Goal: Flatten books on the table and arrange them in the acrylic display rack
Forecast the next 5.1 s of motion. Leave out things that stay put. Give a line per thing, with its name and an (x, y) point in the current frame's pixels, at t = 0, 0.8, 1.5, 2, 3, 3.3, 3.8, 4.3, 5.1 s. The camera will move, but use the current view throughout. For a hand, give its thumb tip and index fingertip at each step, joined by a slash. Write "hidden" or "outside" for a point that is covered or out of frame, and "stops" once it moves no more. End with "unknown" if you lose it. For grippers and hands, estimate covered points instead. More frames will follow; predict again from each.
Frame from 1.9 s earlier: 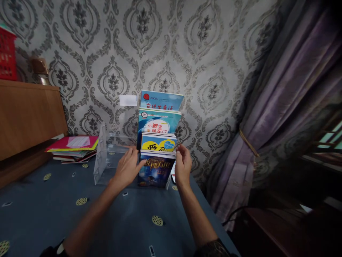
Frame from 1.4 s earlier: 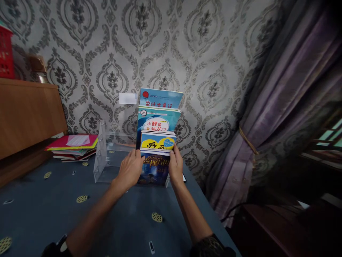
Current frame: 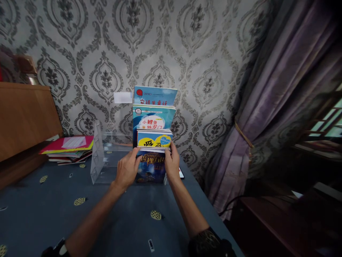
left hand: (140, 156)/(141, 149) (139, 157)/(138, 148) (135, 163)/(134, 150) (80, 161)/(83, 160) (89, 146)/(85, 146) (83, 149)/(80, 149) (79, 152)/(77, 149) (69, 155)/(74, 151) (66, 156)/(74, 149)
right hand: (167, 148)/(167, 139) (167, 149)/(171, 137) (171, 146)/(177, 137) (107, 221)/(90, 211) (88, 254)/(90, 239) (90, 253)/(90, 237) (90, 247)/(89, 237) stops

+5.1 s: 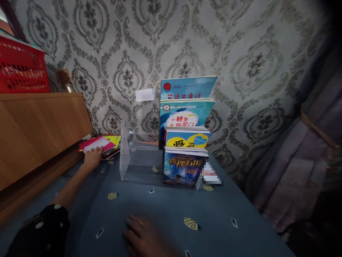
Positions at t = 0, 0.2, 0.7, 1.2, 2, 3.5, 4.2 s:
pink picture puzzle book: (97, 146) (95, 147) (94, 149) (91, 155) (89, 168) (88, 187) (88, 188)
left hand: (98, 154)/(103, 148) (95, 154)/(100, 151) (97, 156)/(102, 148) (93, 169)/(100, 157) (94, 180)/(98, 170) (98, 186)/(97, 179) (98, 186)/(97, 178)
right hand: (125, 247)/(122, 233) (125, 247)/(122, 233) (126, 247)/(123, 234) (126, 248)/(121, 235) (125, 252)/(120, 237) outside/(122, 254) outside

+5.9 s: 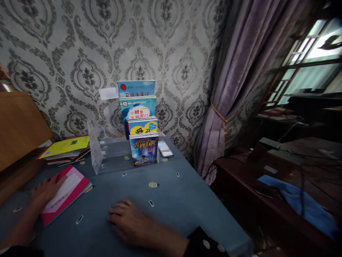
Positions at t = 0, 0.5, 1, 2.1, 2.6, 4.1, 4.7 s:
pink picture puzzle book: hidden hidden (101, 207) (140, 195) (140, 197) (143, 198) (142, 200)
right hand: (112, 229)/(107, 225) (112, 230)/(110, 217) (129, 200)/(127, 189) (158, 183)/(154, 178) (145, 189)/(140, 181) (154, 178)/(150, 172) (154, 178)/(150, 173)

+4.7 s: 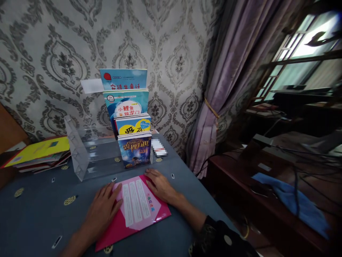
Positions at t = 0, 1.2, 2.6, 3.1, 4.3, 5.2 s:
pink picture puzzle book: (134, 207) (144, 221) (140, 215) (141, 217) (136, 225) (141, 220)
left hand: (120, 199)/(122, 185) (126, 213)/(132, 199) (128, 190)/(128, 180) (135, 187)/(136, 177) (138, 188)/(140, 176) (126, 188)/(124, 191)
right hand: (147, 181)/(143, 175) (161, 196)/(158, 189) (147, 184)/(143, 180) (146, 184)/(143, 182) (143, 188)/(134, 174) (153, 179)/(148, 176)

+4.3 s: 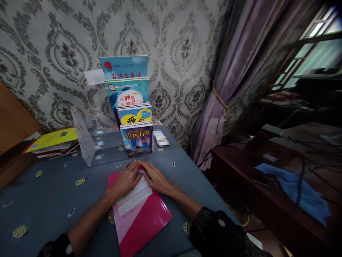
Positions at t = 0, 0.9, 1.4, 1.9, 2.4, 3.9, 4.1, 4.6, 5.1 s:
pink picture puzzle book: (137, 204) (142, 200) (143, 198) (143, 198) (131, 194) (128, 199) (129, 198) (128, 195) (129, 195)
left hand: (140, 174)/(142, 164) (129, 173)/(127, 176) (128, 172)/(124, 174) (123, 174)/(126, 174) (117, 170)/(120, 169) (145, 172)/(150, 166) (146, 174)/(151, 169) (156, 193)/(162, 189) (155, 202)/(161, 194)
right hand: (144, 174)/(136, 161) (154, 166)/(149, 163) (158, 166)/(160, 170) (160, 165)/(162, 168) (151, 169)/(149, 172) (150, 164)/(146, 162) (151, 162)/(147, 162) (150, 163)/(146, 165) (149, 171)/(145, 171)

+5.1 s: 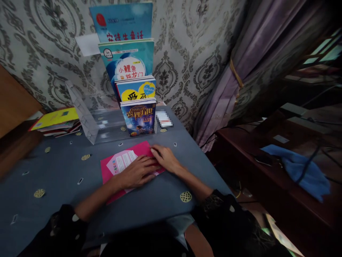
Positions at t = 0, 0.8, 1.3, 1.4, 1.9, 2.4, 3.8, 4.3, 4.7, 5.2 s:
pink picture puzzle book: (131, 169) (130, 177) (131, 173) (131, 169) (133, 168) (131, 168) (130, 172) (128, 189) (126, 192) (116, 172)
left hand: (156, 175)/(162, 169) (121, 165)/(124, 159) (119, 166)/(120, 160) (119, 165)/(119, 162) (137, 150)/(140, 143) (141, 146)/(144, 141) (134, 203)/(138, 179) unknown
right hand: (151, 149)/(147, 150) (152, 174)/(148, 172) (149, 162)/(145, 158) (147, 155)/(142, 152) (145, 145)/(138, 140) (146, 143)/(141, 136) (138, 166)/(133, 155) (147, 209)/(136, 198) (151, 201)/(140, 187) (142, 164)/(143, 170)

